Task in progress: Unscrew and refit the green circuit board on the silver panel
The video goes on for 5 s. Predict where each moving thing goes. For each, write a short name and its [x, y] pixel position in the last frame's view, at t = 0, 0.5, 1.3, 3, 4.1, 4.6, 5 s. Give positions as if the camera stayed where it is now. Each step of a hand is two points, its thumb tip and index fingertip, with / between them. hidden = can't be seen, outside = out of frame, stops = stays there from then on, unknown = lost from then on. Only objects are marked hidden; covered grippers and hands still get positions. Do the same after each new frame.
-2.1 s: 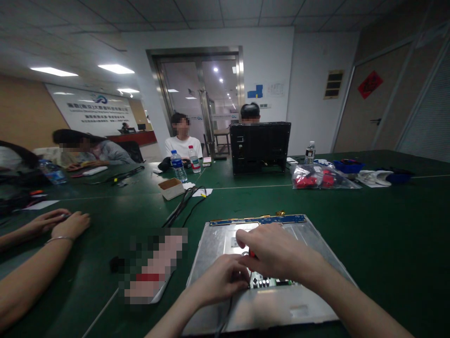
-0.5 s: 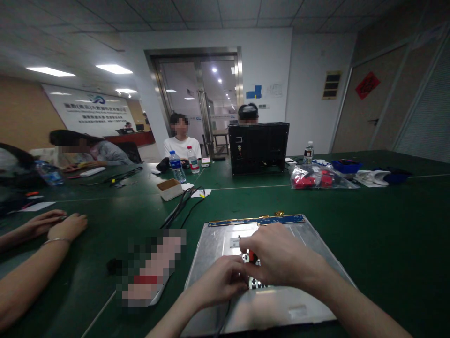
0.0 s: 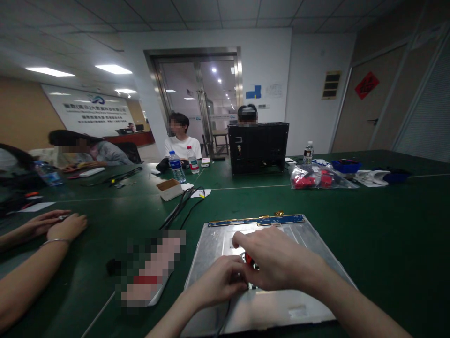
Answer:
red-handled screwdriver: [248, 259] [251, 254] [252, 257] [253, 256] [253, 252] [257, 253] [253, 256]
right hand: [244, 268]/[241, 253] [243, 258]/[240, 247] [244, 261]/[245, 250] [245, 265]/[250, 258] [251, 259]/[245, 247] [249, 262]/[249, 249] [253, 264]/[244, 250]

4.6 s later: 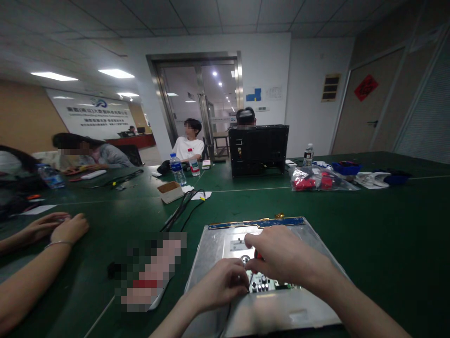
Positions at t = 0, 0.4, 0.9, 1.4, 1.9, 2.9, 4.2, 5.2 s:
right hand: [250, 265]/[250, 252] [254, 267]/[245, 253] [244, 261]/[243, 249] [245, 263]/[244, 251] [247, 264]/[241, 249] stops

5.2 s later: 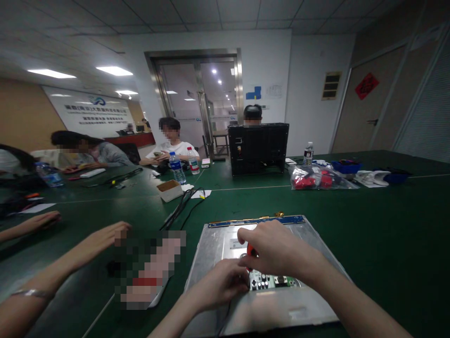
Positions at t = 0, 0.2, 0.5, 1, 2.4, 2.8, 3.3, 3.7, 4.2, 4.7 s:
red-handled screwdriver: [251, 250] [251, 252] [250, 250] [252, 251] [251, 251] [253, 252] [253, 250] [252, 254] [252, 254] [252, 259]
right hand: [242, 263]/[242, 246] [245, 267]/[241, 247] [251, 260]/[240, 247] [251, 265]/[241, 248] [252, 265]/[241, 251] [253, 266]/[247, 256] [245, 264]/[244, 250] [252, 263]/[241, 252] [254, 268]/[239, 251] [254, 274]/[241, 258]

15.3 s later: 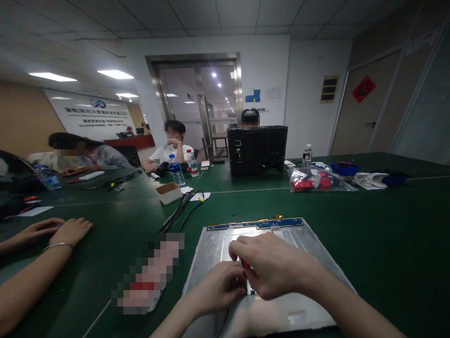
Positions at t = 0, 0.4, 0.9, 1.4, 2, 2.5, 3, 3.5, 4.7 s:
red-handled screwdriver: [245, 267] [247, 259] [247, 261] [249, 259] [247, 262] [249, 262] [247, 264] [247, 261] [249, 257]
right hand: [249, 282]/[235, 264] [241, 268]/[247, 262] [241, 270]/[241, 261] [234, 274]/[247, 259] [246, 268]/[240, 258] [237, 263]/[247, 260] [245, 272]/[241, 258] [243, 260]/[242, 252] [247, 264]/[245, 253]

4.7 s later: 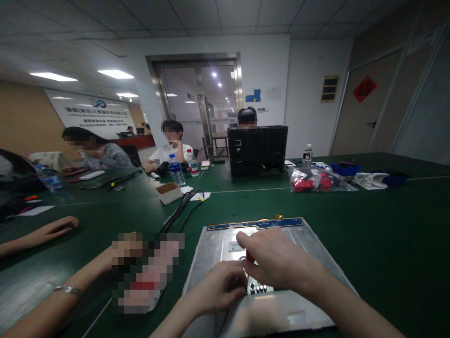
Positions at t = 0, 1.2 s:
right hand: [246, 263]/[244, 252] [234, 267]/[247, 263]

